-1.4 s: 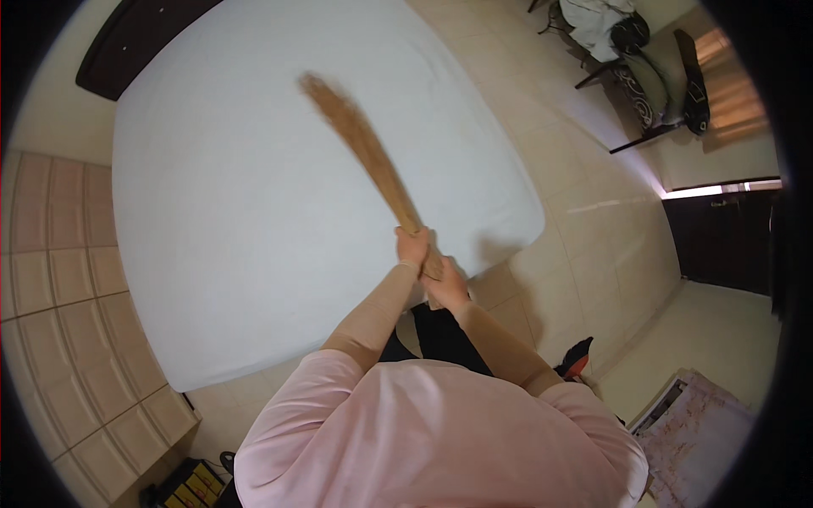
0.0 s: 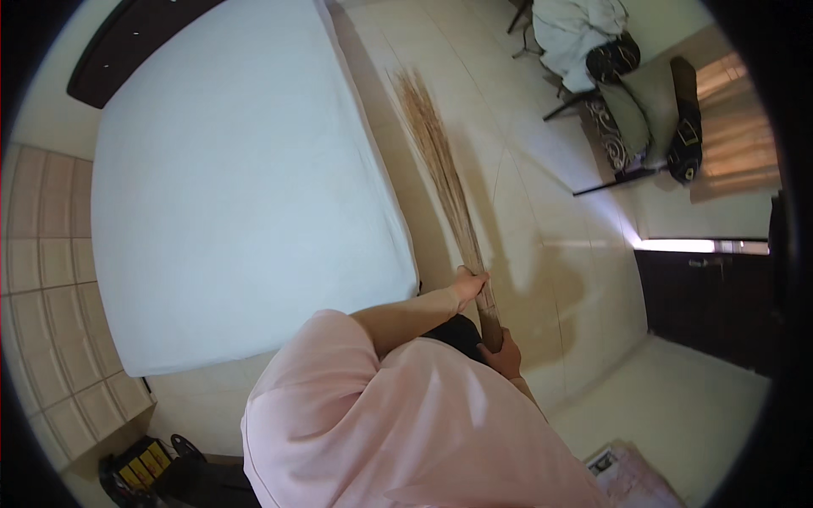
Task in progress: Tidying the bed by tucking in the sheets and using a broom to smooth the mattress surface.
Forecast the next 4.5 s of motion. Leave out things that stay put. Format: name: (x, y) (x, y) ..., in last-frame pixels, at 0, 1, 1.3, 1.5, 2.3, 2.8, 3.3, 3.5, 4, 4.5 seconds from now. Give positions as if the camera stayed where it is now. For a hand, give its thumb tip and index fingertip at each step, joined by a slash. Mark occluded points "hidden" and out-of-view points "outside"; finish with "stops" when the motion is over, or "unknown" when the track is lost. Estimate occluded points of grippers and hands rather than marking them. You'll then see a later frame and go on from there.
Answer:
straw stick broom: (455, 210) (410, 134) (353, 182) (363, 140) (312, 88) (271, 68) (301, 28) (288, 27) (211, 77) (164, 65)
left hand: (485, 274)/(474, 276) (464, 168)/(451, 176) (402, 176)/(396, 189) (416, 149)/(406, 163) (360, 94)/(361, 112) (364, 157)/(353, 169) (376, 164)/(372, 174) (362, 157)/(359, 167) (323, 140)/(312, 153) (324, 130)/(317, 147)
right hand: (480, 346)/(500, 330) (506, 226)/(506, 205) (474, 207)/(466, 187) (469, 186)/(467, 169) (391, 117)/(393, 112) (352, 82)/(348, 76) (338, 61)/(342, 60) (315, 67)/(321, 62) (251, 82)/(256, 83) (182, 74)/(189, 74)

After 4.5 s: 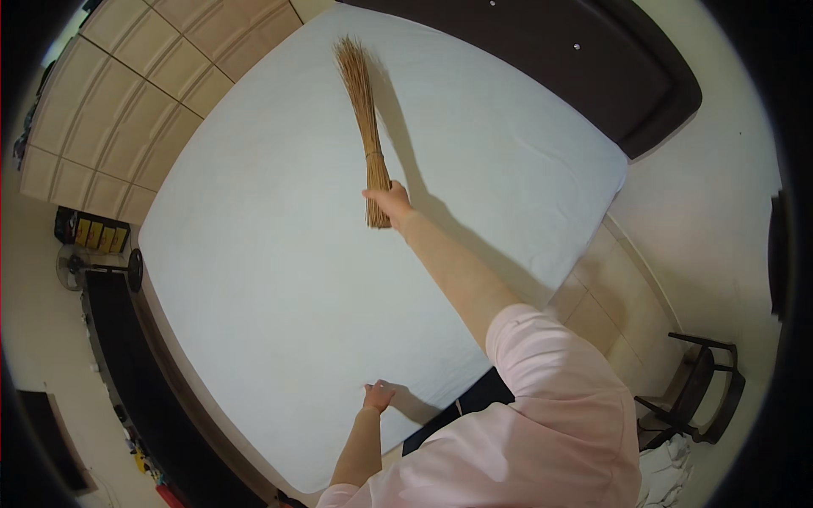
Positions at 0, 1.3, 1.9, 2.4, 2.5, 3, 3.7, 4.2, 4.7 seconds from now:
straw stick broom: (368, 133) (538, 277) (571, 363) (548, 356) (559, 371) (542, 398) (598, 421) (657, 353) (694, 267)
left hand: (397, 392)/(385, 382) (401, 402)/(390, 384) (397, 418)/(388, 397) (402, 413)/(393, 396) (410, 413)/(401, 397) (413, 425)/(401, 415) (469, 405)/(460, 397) (655, 340)/(641, 318) (696, 289)/(688, 286)
right hand: (366, 194)/(380, 189) (469, 335)/(484, 329) (517, 404)/(526, 394) (513, 395)/(516, 385) (523, 400)/(523, 392) (522, 419)/(516, 418) (590, 436)/(583, 437) (601, 439)/(615, 424) (615, 398)/(631, 387)

